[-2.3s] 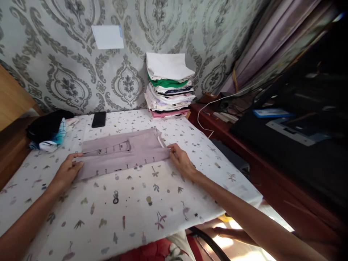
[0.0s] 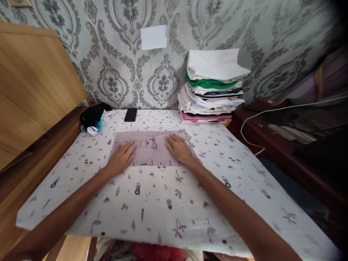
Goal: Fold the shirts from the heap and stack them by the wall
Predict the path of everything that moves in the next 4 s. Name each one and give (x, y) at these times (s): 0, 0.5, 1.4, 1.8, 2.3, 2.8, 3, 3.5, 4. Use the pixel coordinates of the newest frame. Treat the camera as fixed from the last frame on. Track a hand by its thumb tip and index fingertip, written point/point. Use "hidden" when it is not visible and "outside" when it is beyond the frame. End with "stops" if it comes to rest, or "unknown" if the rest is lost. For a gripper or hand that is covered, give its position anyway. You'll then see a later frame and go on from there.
mauve printed shirt: (152, 149) (153, 147) (165, 149) (165, 149) stops
left hand: (133, 155)/(136, 146) (117, 138)/(116, 134) (149, 131)/(147, 129) (145, 132)/(147, 131) (148, 128)/(148, 131) (150, 128)/(149, 131) (150, 129)/(149, 132) (148, 130)/(150, 130) (146, 136)/(149, 130)
right hand: (166, 144)/(165, 139) (136, 159)/(137, 155) (144, 161)/(148, 157) (145, 158)/(148, 160) (149, 161)/(150, 159) (148, 162)/(150, 161) (150, 162)/(152, 161) (146, 154)/(148, 155) (153, 149)/(150, 143)

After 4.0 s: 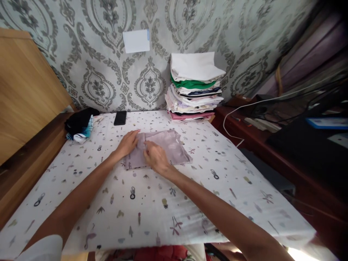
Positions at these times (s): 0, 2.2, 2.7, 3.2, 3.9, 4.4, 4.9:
mauve printed shirt: (159, 147) (175, 143) (171, 146) (172, 148) (175, 146) (202, 60) (196, 67)
left hand: (137, 138)/(140, 132) (183, 145)/(176, 135) (187, 160)/(182, 148) (161, 153)/(156, 144) (164, 145)/(158, 136) (181, 56)/(172, 50) (122, 133)/(125, 131)
right hand: (145, 151)/(141, 145) (182, 128)/(177, 127) (159, 137)/(156, 134) (169, 135)/(169, 131) (188, 139)/(190, 137) (214, 52)/(218, 46) (185, 72)/(189, 67)

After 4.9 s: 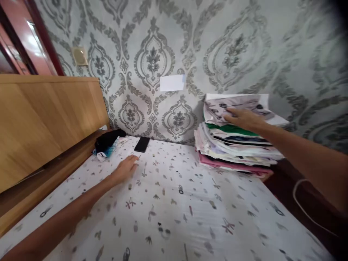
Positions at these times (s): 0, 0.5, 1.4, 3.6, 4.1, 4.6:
black shirt: (108, 139) (107, 136) (107, 165) (151, 174) (152, 207) (148, 224)
left hand: (136, 163)/(140, 161) (104, 141)/(103, 135) (108, 184)/(109, 176) unknown
right hand: (222, 113)/(229, 107) (212, 142)/(209, 138) (149, 205)/(152, 195) (258, 199)/(250, 193) outside/(238, 240) outside

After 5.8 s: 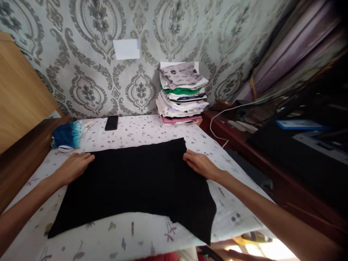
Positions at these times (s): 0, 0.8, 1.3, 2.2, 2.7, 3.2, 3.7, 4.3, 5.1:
black shirt: (139, 181) (141, 180) (140, 179) (135, 177) (136, 179) (134, 168) (136, 164) (139, 166) (145, 163)
left hand: (86, 161)/(91, 162) (82, 154)/(87, 151) (79, 152)/(86, 151) (88, 164)/(87, 156) (80, 214)/(95, 200) (90, 173)/(90, 173) (87, 170)/(84, 167) (94, 170)/(96, 158) (97, 155)/(96, 147)
right hand: (189, 158)/(185, 160) (180, 140)/(183, 143) (180, 138)/(181, 139) (194, 168)/(189, 156) (213, 216)/(199, 211) (186, 156)/(193, 163) (185, 158)/(185, 158) (174, 160)/(170, 149) (93, 204)/(91, 191)

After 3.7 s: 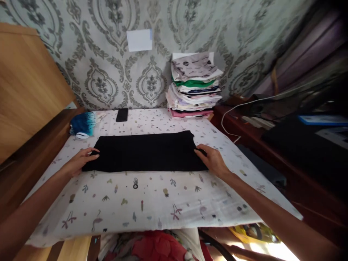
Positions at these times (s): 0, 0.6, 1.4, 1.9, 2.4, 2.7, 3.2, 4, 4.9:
black shirt: (146, 152) (149, 154) (153, 153) (152, 153) (163, 152) (166, 152) (168, 151) stops
left hand: (102, 153)/(99, 152) (108, 155)/(110, 145) (110, 143)/(108, 136) (102, 140)/(99, 138) (129, 128)/(129, 126) (146, 132)/(141, 134) (148, 129)/(146, 131) (149, 158)/(150, 150) (135, 131)/(132, 134)
right hand: (194, 149)/(193, 149) (183, 150)/(179, 140) (108, 183)/(106, 172) (91, 171)/(87, 168) (129, 162)/(118, 152) (145, 167)/(136, 166) (150, 164)/(142, 164) (148, 147)/(141, 144) (137, 143)/(142, 135)

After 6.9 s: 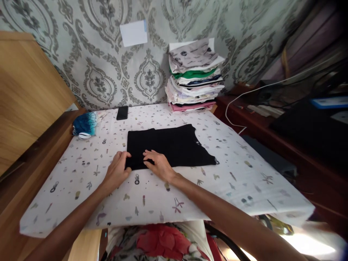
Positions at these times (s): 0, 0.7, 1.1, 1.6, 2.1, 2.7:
black shirt: (167, 147) (166, 147) (183, 146) (187, 149) (186, 149) (184, 150)
left hand: (127, 168)/(131, 157) (135, 132)/(132, 132) (158, 114)/(156, 112) (199, 120)/(192, 121) (198, 139)/(200, 131) (173, 153)/(162, 139)
right hand: (144, 161)/(142, 162) (133, 167)/(129, 163) (166, 153)/(164, 134) (209, 156)/(201, 154) (215, 156)/(207, 151) (187, 129)/(188, 123)

